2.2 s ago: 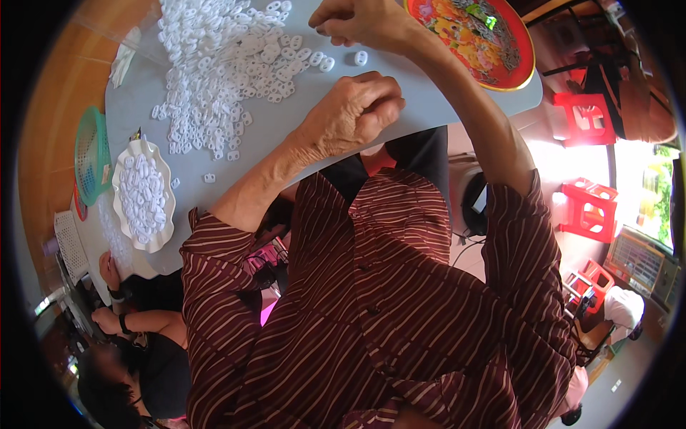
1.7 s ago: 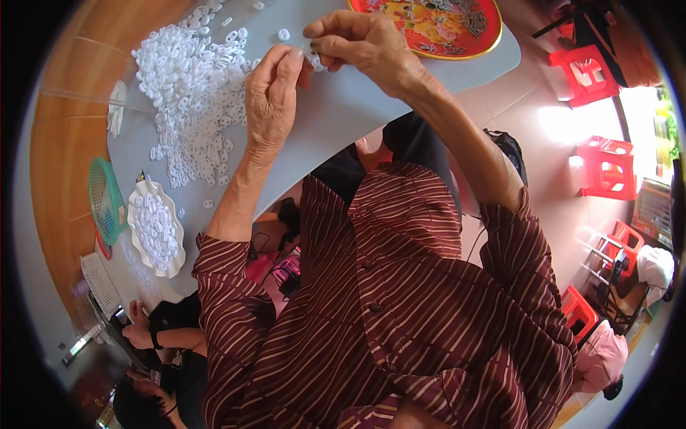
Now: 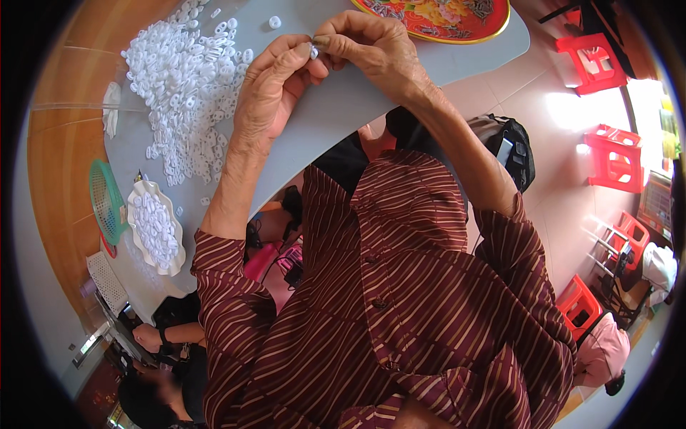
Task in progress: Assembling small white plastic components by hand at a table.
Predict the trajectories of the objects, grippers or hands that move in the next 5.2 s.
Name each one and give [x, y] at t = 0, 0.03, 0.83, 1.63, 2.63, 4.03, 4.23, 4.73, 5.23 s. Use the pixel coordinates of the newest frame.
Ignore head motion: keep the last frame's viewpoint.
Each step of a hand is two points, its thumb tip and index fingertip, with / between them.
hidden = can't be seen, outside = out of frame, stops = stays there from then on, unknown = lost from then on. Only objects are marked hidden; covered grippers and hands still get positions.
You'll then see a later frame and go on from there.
white two-hole plastic plate: [313, 50] [313, 50] [314, 48] [312, 50] [256, 47] [313, 68] [309, 70] [308, 64] [309, 62]
small metal spring clip: hidden hidden hidden hidden hidden hidden hidden [329, 51] [309, 57]
left hand: [298, 47]/[315, 42] [298, 48]/[314, 42] [302, 46]/[318, 52] [307, 49]/[315, 53] [248, 47]/[266, 50] [307, 67]/[314, 72] [303, 71]/[310, 75] [300, 62]/[309, 68] [302, 63]/[311, 69]
right hand: [319, 41]/[318, 43] [319, 40]/[318, 43] [324, 38]/[315, 42] [322, 40]/[318, 47] [317, 45]/[313, 43] outside outside [332, 46]/[327, 48] [316, 48]/[311, 30]

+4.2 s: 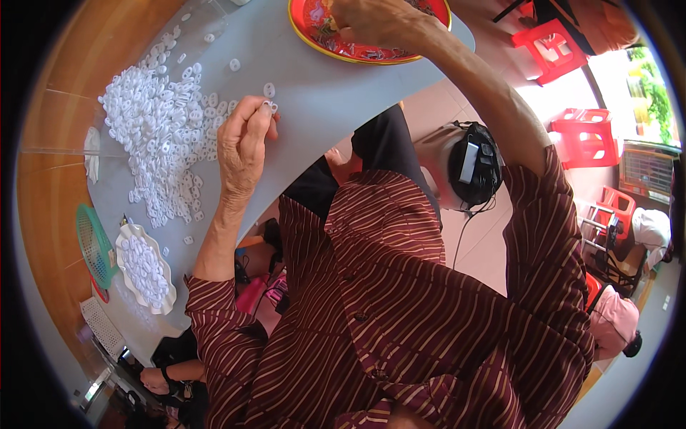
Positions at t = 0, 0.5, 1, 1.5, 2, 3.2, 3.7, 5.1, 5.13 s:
white two-hole plastic plate: [270, 106] [269, 100] [269, 98] [268, 98] [277, 95] [276, 97] [270, 95] [283, 79] [282, 79]
white oval plastic cap: [269, 90] [269, 90] [269, 90] [269, 90] [269, 90] [269, 90] [269, 90] [269, 74] [269, 74]
small metal spring clip: hidden [286, 86] [269, 93] [270, 93] [275, 91] [274, 92] hidden hidden hidden
left hand: [265, 107]/[272, 110] [261, 99]/[270, 104] [263, 100]/[272, 105] [266, 99]/[273, 101] [270, 99]/[280, 100] [268, 97]/[280, 99] [268, 99]/[280, 96] [265, 82]/[275, 97] [264, 81]/[274, 97]
right hand: [340, 25]/[349, 20] [288, 82]/[285, 83] [274, 85]/[268, 67] [274, 80]/[274, 63] [281, 83]/[276, 76] [272, 82]/[279, 87] [279, 93]/[278, 91] [291, 73]/[284, 73] [291, 74]/[283, 72]

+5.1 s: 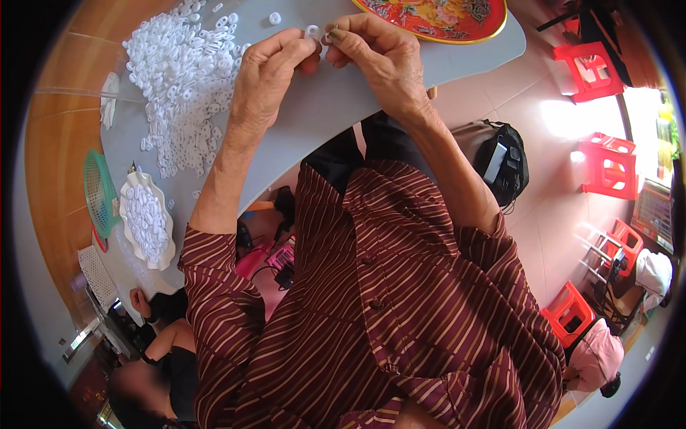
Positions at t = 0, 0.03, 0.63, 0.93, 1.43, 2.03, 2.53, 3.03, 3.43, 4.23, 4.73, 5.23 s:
white two-hole plastic plate: [327, 39] [326, 39] [320, 49] [321, 49] [333, 43] [324, 53] [322, 59] stops
white oval plastic cap: [312, 32] [313, 32] [314, 34] [313, 33] [328, 49] [312, 35] [316, 36] [309, 50] [309, 55] [315, 39] [317, 41] [322, 40]
left hand: [307, 39]/[315, 56] [306, 38]/[314, 56] [301, 35]/[303, 47] [302, 31]/[303, 50] [319, 50]/[319, 45] [301, 22]/[308, 19] [305, 24]/[308, 18] [306, 32]/[319, 27] [308, 41]/[322, 38] [305, 25]/[312, 13] [315, 26]/[317, 9] [322, 26]/[327, 5]
right hand: [338, 34]/[329, 33] [337, 34]/[328, 32] [330, 49]/[326, 27] [330, 48]/[326, 25] [337, 38]/[335, 22] [331, 47]/[332, 25] [328, 53]/[332, 27] stops

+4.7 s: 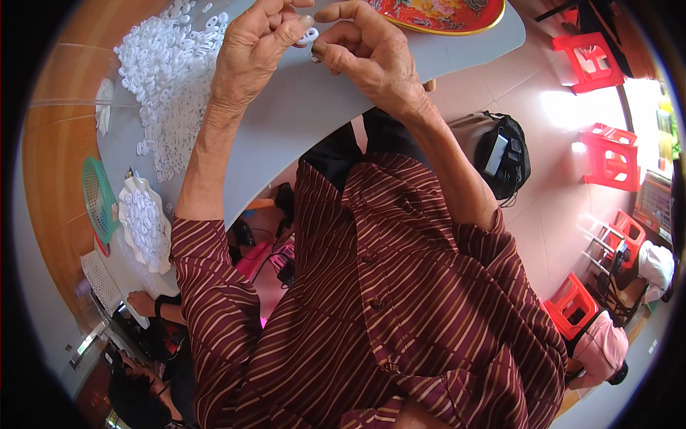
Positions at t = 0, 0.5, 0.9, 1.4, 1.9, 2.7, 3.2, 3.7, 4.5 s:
white oval plastic cap: [308, 36] [313, 35] [314, 36] [315, 36] [310, 36] [311, 39] [313, 42] [314, 49] [318, 54]
left hand: [305, 21]/[307, 4] [312, 21]/outside [300, 18]/[307, 14] [303, 36]/[311, 43] [299, 35]/[305, 44] [299, 38]/[304, 41] [299, 38]/[305, 40] [301, 42]/[300, 47] [304, 48]/[306, 55]
right hand: [323, 49]/[323, 22] [323, 49]/[326, 20] [323, 46]/[328, 18] [324, 47]/[327, 20] [317, 53]/[320, 24] [315, 58]/[315, 28] [308, 65]/[313, 34] [308, 69]/[321, 45] [312, 69]/[323, 53]

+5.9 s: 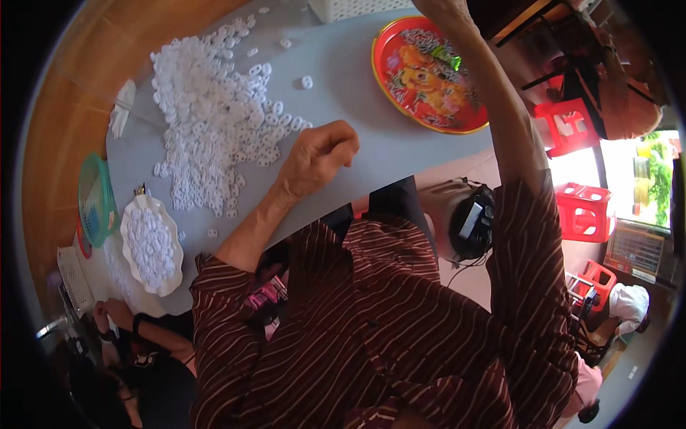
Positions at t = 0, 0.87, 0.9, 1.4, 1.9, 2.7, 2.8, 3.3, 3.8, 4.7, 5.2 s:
white two-hole plastic plate: hidden hidden hidden [295, 101] [319, 94] [334, 109] [331, 108] [337, 123] [340, 125] [339, 129] [347, 139]
small metal spring clip: hidden hidden hidden hidden hidden hidden hidden hidden hidden [380, 107] [351, 129]
left hand: [352, 145]/[349, 153] [362, 149]/[359, 150] [361, 149]/[358, 150] [363, 147]/[358, 151] [338, 118]/[343, 127] [331, 114]/[332, 112] [331, 117]/[332, 115] [330, 124]/[336, 124] [334, 128]/[340, 125] [332, 122]/[338, 131] [340, 134]/[344, 136]
right hand: outside [288, 84]/[280, 81] [292, 79]/[285, 77] [299, 101]/[293, 94] [322, 87]/[314, 81] [349, 109]/[342, 101] [348, 110]/[342, 105] [409, 64]/[405, 58] [410, 71]/[407, 68] [384, 103]/[382, 93] [360, 132]/[352, 119]

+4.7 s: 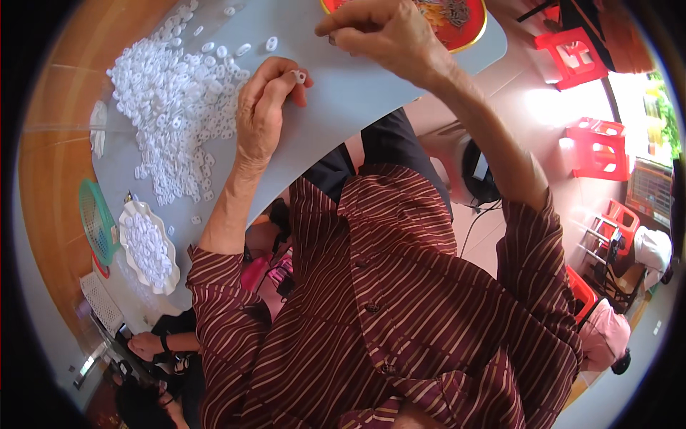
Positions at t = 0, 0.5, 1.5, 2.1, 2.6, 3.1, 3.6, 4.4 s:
white two-hole plastic plate: [299, 77] [310, 86] [315, 86] [313, 75] [314, 75] [315, 68] [308, 74] [320, 61]
small metal spring clip: [330, 39] [310, 74] [311, 79] [310, 68] hidden hidden hidden hidden
white oval plastic cap: [271, 44] [271, 44] [271, 44] [271, 44] [271, 44] [271, 44] [275, 41] [314, 64]
left hand: [288, 72]/[299, 80] [299, 82]/[307, 85] [309, 83]/[312, 84] [304, 78]/[310, 76] [309, 81]/[316, 73] [283, 62]/[287, 59] [275, 45]/[269, 40] [305, 63]/[315, 61]
right hand: [333, 32]/[330, 23] [322, 74]/[309, 63] [316, 79]/[313, 73] [314, 62]/[315, 65] [319, 65]/[323, 66] [318, 73]/[320, 63] [314, 79]/[314, 68] [327, 58]/[322, 55]

